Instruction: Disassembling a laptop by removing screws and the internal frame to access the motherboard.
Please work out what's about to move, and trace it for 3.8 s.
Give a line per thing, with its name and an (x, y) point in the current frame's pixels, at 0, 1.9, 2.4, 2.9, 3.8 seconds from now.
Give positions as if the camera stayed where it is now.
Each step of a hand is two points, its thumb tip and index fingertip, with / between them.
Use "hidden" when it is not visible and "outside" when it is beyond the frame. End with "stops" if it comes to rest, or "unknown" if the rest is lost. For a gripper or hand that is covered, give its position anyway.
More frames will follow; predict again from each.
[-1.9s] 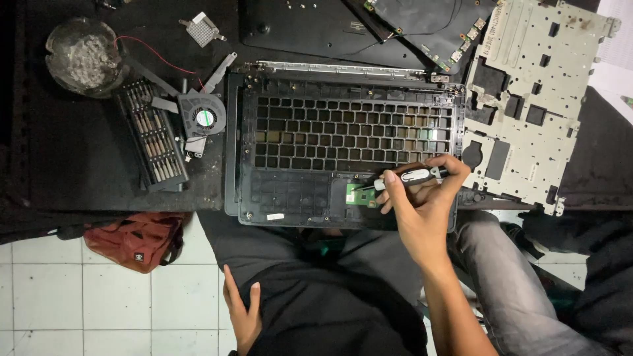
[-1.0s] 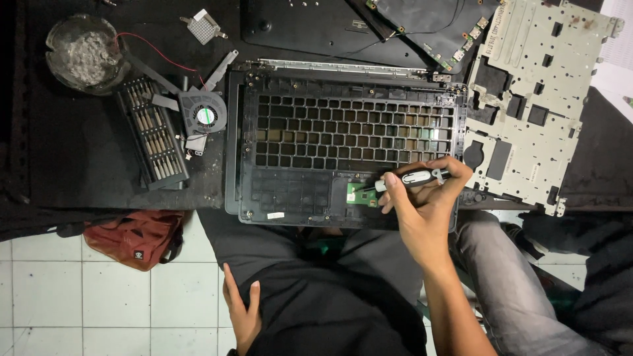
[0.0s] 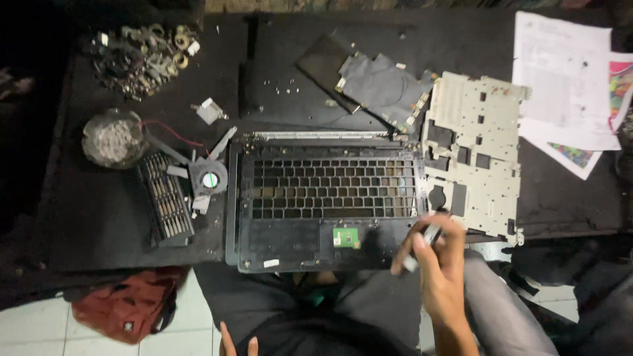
silver and black precision screwdriver: (423, 245) (473, 219) (470, 213) (481, 209) (494, 223)
right hand: (415, 241)/(421, 227) (438, 232)/(440, 215) (441, 231)/(444, 218) (449, 230)/(450, 213) (468, 242)/(460, 222)

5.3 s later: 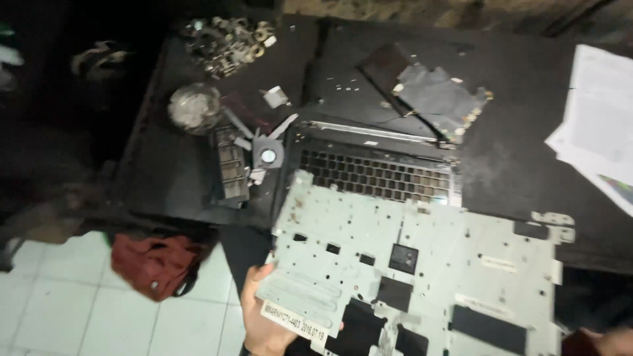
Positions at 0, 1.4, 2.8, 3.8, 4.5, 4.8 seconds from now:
silver and black precision screwdriver: hidden (510, 241) (546, 273) (544, 244) (561, 250) (554, 247)
perforated silver metal frame plate: (410, 277) (397, 239) (395, 287) (398, 252) (403, 259) (400, 258)
left hand: (266, 266)/(298, 254) (307, 256)/(293, 231) (279, 265)/(311, 244) (282, 228)/(312, 215) (282, 234)/(310, 219) (253, 227)/(304, 219)
right hand: (615, 220)/(558, 255) (506, 254)/(507, 291) (495, 272)/(505, 265) (491, 233)/(493, 226) (516, 261)/(505, 233) (514, 255)/(498, 232)

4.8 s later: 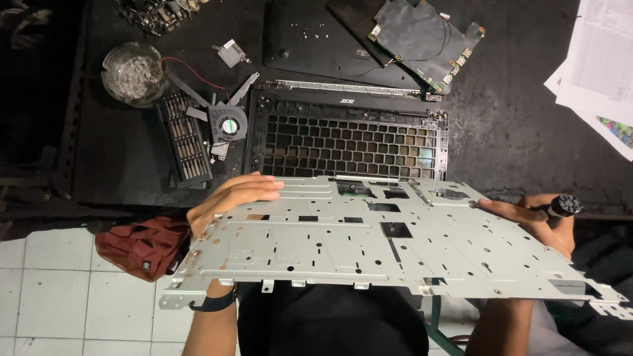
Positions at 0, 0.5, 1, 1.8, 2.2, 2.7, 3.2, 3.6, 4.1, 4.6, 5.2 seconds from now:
silver and black precision screwdriver: (556, 208) (558, 203) (523, 183) (511, 188) (558, 184) (589, 226) (600, 240) (566, 260) (504, 210) (488, 188) (497, 183)
perforated silver metal frame plate: (384, 235) (380, 224) (385, 194) (385, 213) (379, 208) (387, 217) (392, 227) (375, 194) (351, 198) (366, 175) (359, 167)
left hand: (207, 218)/(275, 199) (263, 201)/(268, 183) (280, 277)/(271, 188) (263, 206)/(264, 207) (257, 206)/(255, 207) (266, 213)/(265, 215) (268, 221)/(265, 222) (258, 214)/(263, 188) (261, 220)/(253, 194) (277, 192)/(273, 163) (265, 189)/(260, 159)
right hand: (510, 219)/(493, 194) (508, 213)/(490, 208) (530, 207)/(528, 233) (532, 213)/(516, 243) (526, 235)/(514, 205) (482, 216)/(501, 212) (532, 240)/(507, 212) (503, 225)/(502, 215) (469, 223)/(458, 218) (440, 196)/(441, 199) (452, 193)/(452, 199)

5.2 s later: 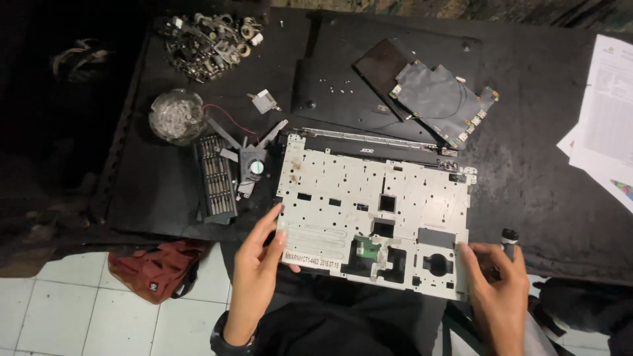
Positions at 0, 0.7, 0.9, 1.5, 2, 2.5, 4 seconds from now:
silver and black precision screwdriver: (508, 244) (495, 233) (493, 233) (499, 229) (507, 209) (472, 184) (471, 170)
perforated silver metal frame plate: (374, 218) (367, 216) (366, 216) (366, 214) (370, 211) (365, 211) (365, 203)
left hand: (284, 235)/(281, 203) (282, 237)/(276, 208) (282, 235)/(276, 207) (282, 232)/(276, 206) (287, 221)/(285, 197) (322, 210)/(310, 165) (325, 186)/(301, 149)
right hand: (463, 249)/(463, 255) (448, 237)/(453, 246) (447, 238)/(452, 246) (449, 234)/(462, 221) (460, 213)/(469, 197) (438, 193)/(457, 168) (433, 184)/(454, 160)

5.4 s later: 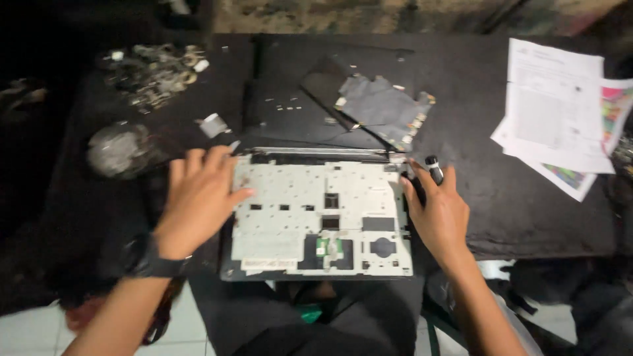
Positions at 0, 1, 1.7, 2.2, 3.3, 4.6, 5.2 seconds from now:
silver and black precision screwdriver: (435, 171) (434, 148) (433, 147) (439, 146) (436, 145) (399, 299) (495, 294)
perforated silver metal frame plate: (322, 216) (313, 230) (313, 229) (333, 225) (329, 218) (322, 217) (322, 217)
left hand: (248, 194)/(236, 159) (251, 198)/(248, 158) (251, 196)/(248, 161) (255, 193)/(253, 159) (254, 193)/(251, 151) unknown
right hand: (399, 183)/(409, 166) (397, 175)/(408, 159) (392, 172)/(408, 159) (399, 178)/(414, 161) (397, 173)/(414, 159) (378, 304)/(380, 305) (449, 280)/(454, 279)

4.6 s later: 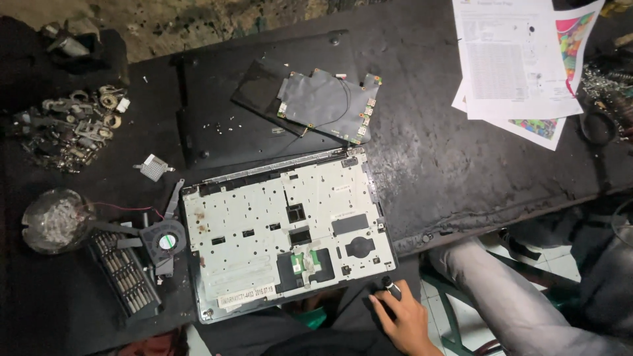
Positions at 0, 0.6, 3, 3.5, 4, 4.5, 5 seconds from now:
silver and black precision screwdriver: (393, 289) (478, 272) (426, 74) (405, 74) (399, 77) (427, 163) (407, 201)
motherboard with black film cover: (328, 104) (328, 104) (328, 104) (326, 103) (320, 110) (332, 172) (330, 188)
right hand: (373, 299)/(376, 299) (431, 266)/(434, 266) (380, 92)/(394, 75) (374, 87)/(384, 90) (364, 92)/(376, 82) (397, 173)/(394, 177) (393, 209)/(386, 215)

